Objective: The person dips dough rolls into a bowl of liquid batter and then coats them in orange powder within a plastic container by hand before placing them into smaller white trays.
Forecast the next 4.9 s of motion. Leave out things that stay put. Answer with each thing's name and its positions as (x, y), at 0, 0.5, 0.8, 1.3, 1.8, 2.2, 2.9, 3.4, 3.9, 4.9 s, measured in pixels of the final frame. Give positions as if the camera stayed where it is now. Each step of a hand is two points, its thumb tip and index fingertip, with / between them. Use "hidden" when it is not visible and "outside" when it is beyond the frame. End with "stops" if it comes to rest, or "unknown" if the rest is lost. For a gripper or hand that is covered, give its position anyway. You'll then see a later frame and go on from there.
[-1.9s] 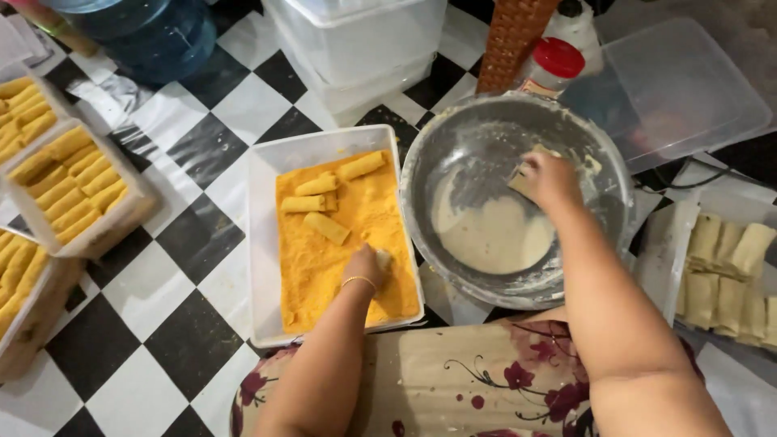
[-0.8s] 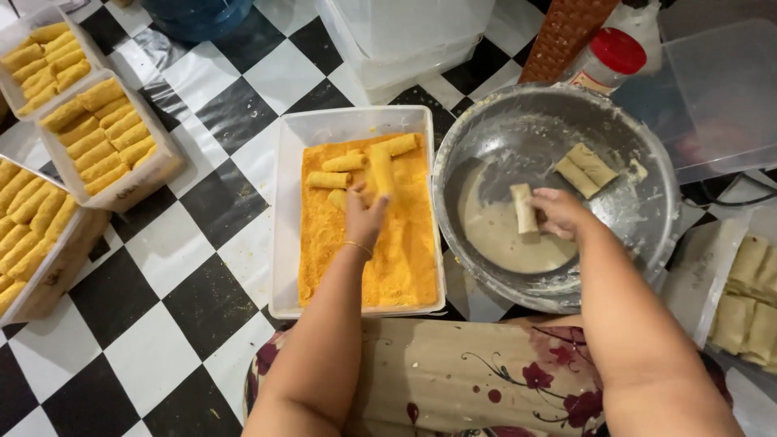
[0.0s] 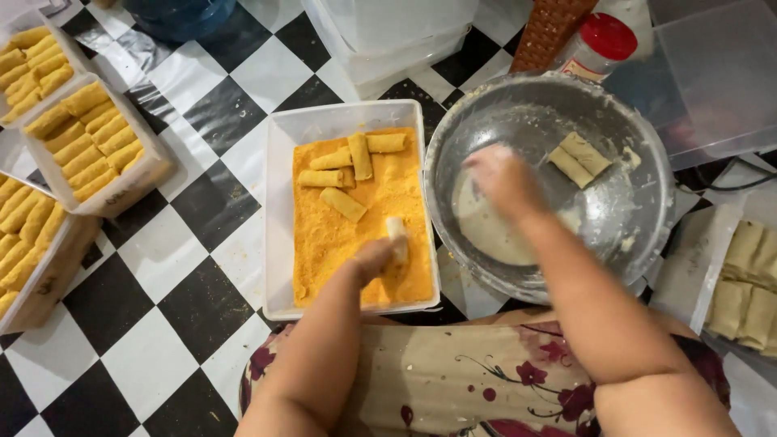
dough roll: (397, 239) (412, 241) (417, 250) (396, 262) (399, 155) stops
dough roll: (571, 168) (571, 160) (573, 158) (540, 183) (535, 190) (533, 151) (406, 253) (407, 258) (405, 244) (353, 175)
dough roll: (585, 154) (585, 154) (585, 154) (585, 154) (585, 154) (585, 154) (585, 154) (558, 183) (522, 202) (403, 246)
left hand: (408, 231)/(395, 244) (398, 214)/(389, 222) (421, 259)/(407, 235) (409, 225)/(405, 236) (409, 212)/(396, 192) (383, 289)/(372, 269) (415, 252)/(397, 243) (403, 225)/(403, 230) (413, 254)/(400, 240) (398, 274)/(379, 275)
right hand: (480, 180)/(469, 170) (558, 178)/(568, 164) (569, 177)/(578, 166) (540, 195)/(548, 178) (525, 179)/(523, 176) (517, 170)/(550, 121) (501, 176)/(498, 160) (556, 190)/(571, 181) (530, 218)/(534, 197) (429, 230)/(413, 218)

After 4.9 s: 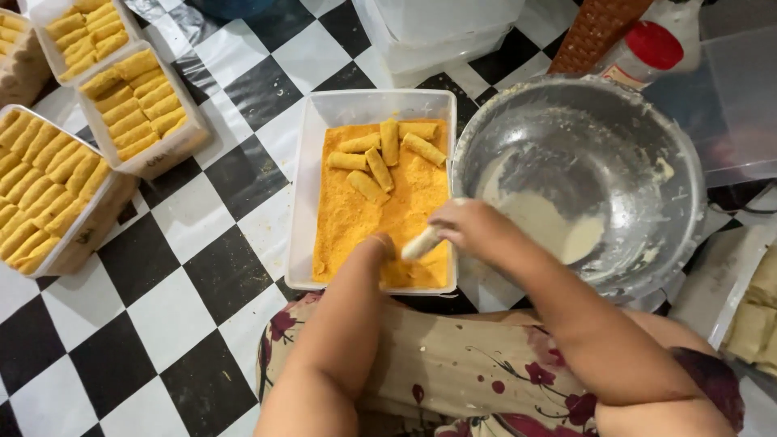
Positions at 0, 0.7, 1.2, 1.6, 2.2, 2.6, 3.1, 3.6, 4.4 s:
dough roll: (422, 243) (436, 231) (422, 237) (424, 264) (425, 221) (429, 250) (333, 192) (339, 195) (348, 201)
left hand: (414, 271)/(395, 270) (403, 207)/(384, 212) (424, 221)/(413, 220) (433, 253)/(425, 257) (427, 219)/(405, 239) (439, 235)/(430, 246) (336, 183)/(310, 184) (330, 181)/(337, 174) (329, 188)/(331, 196)
right hand: (450, 227)/(435, 215) (591, 194)/(595, 181) (587, 187)/(592, 169) (580, 194)/(583, 177) (576, 195)/(579, 176) (570, 198)/(572, 177) (555, 220)/(555, 208) (544, 223)/(544, 213) (745, 233)/(772, 220)

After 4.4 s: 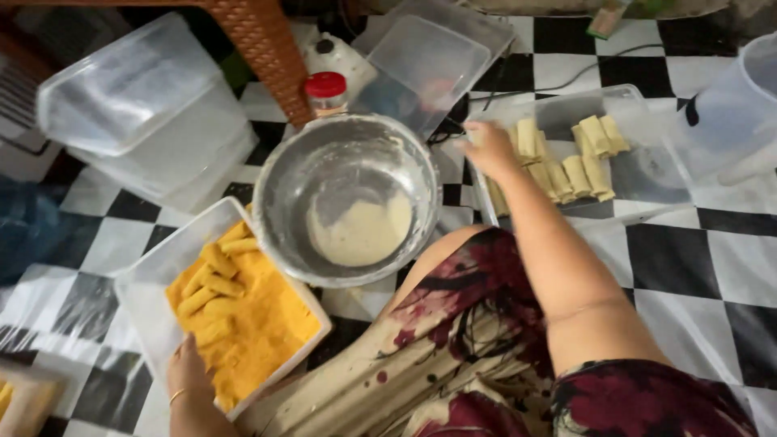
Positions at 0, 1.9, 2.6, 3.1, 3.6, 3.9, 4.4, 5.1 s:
dough roll: (214, 330) (219, 330) (212, 332) (193, 332) (171, 318) stops
crumb-coated dough roll: (221, 308) (221, 308) (221, 308) (220, 312) (165, 300) stops
dough roll: hidden hidden (366, 223) (355, 232) (347, 221) (356, 227) (273, 341) (307, 331)
dough roll: hidden hidden (373, 207) (374, 211) (374, 211) (374, 211) (374, 211) (390, 204)
left hand: (185, 335)/(197, 338) (212, 321)/(219, 342) (224, 301)/(214, 335) (191, 315)/(191, 320) (222, 314)/(210, 312) (303, 318)/(293, 302) (319, 345)/(307, 338) (306, 299)/(292, 305)

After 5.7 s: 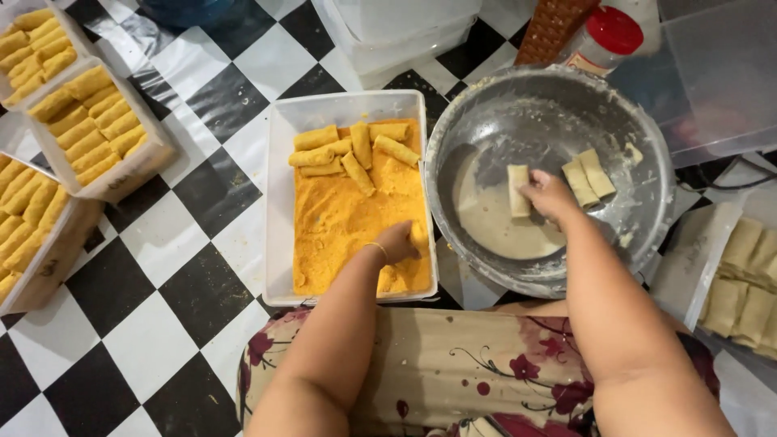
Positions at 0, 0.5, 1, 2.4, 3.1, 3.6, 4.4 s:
dough roll: (416, 237) (359, 136) (370, 136) stops
dough roll: (518, 192) (551, 150) (403, 242) (349, 161) (350, 147) stops
dough roll: (579, 183) (579, 183) (579, 183) (517, 208) (556, 150) (390, 235) (407, 240)
dough roll: (597, 174) (597, 174) (597, 174) (597, 174) (597, 174) (597, 174) (535, 187)
left hand: (421, 261)/(413, 234) (404, 214)/(399, 200) (380, 222)/(379, 234) (363, 174)/(341, 164) (414, 279)/(372, 243) (380, 226)/(381, 225) (402, 198)/(400, 211)
right hand: (519, 188)/(524, 176) (529, 163)/(569, 128) (453, 197)/(436, 187) (522, 214)/(530, 194) (537, 161)/(569, 127) (446, 197)/(434, 191) (540, 193)/(548, 174)

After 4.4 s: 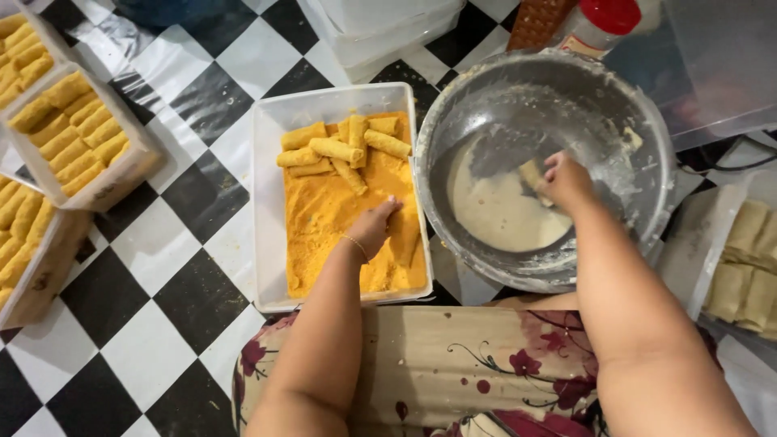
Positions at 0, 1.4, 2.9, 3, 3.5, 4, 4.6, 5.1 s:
dough roll: (403, 240) (342, 122) stops
dough roll: (535, 182) (501, 162) (387, 249) (387, 249) (405, 239) (401, 231) (319, 169) (320, 186)
left hand: (396, 198)/(396, 210) (388, 275)/(378, 249) (410, 182)/(414, 179) (417, 195)/(412, 198) (404, 254)/(387, 252) (392, 229)/(374, 225) (336, 177)/(308, 165) (403, 220)/(399, 207)
right hand: (541, 189)/(549, 168) (498, 171)/(502, 128) (538, 187)/(538, 173) (535, 190)/(534, 177) (541, 191)/(541, 176) (542, 183)/(541, 168) (565, 179)/(561, 163) outside

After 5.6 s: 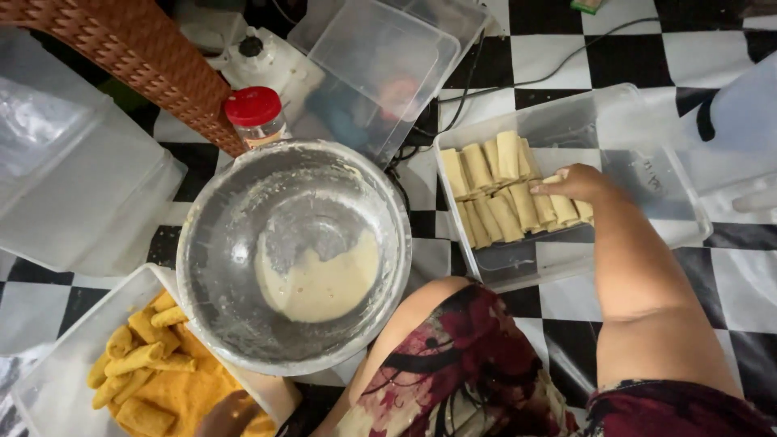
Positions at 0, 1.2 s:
bunch of pale dough rolls: (566, 202) (348, 226)
right hand: (536, 194)/(560, 179) (341, 226)/(329, 208)

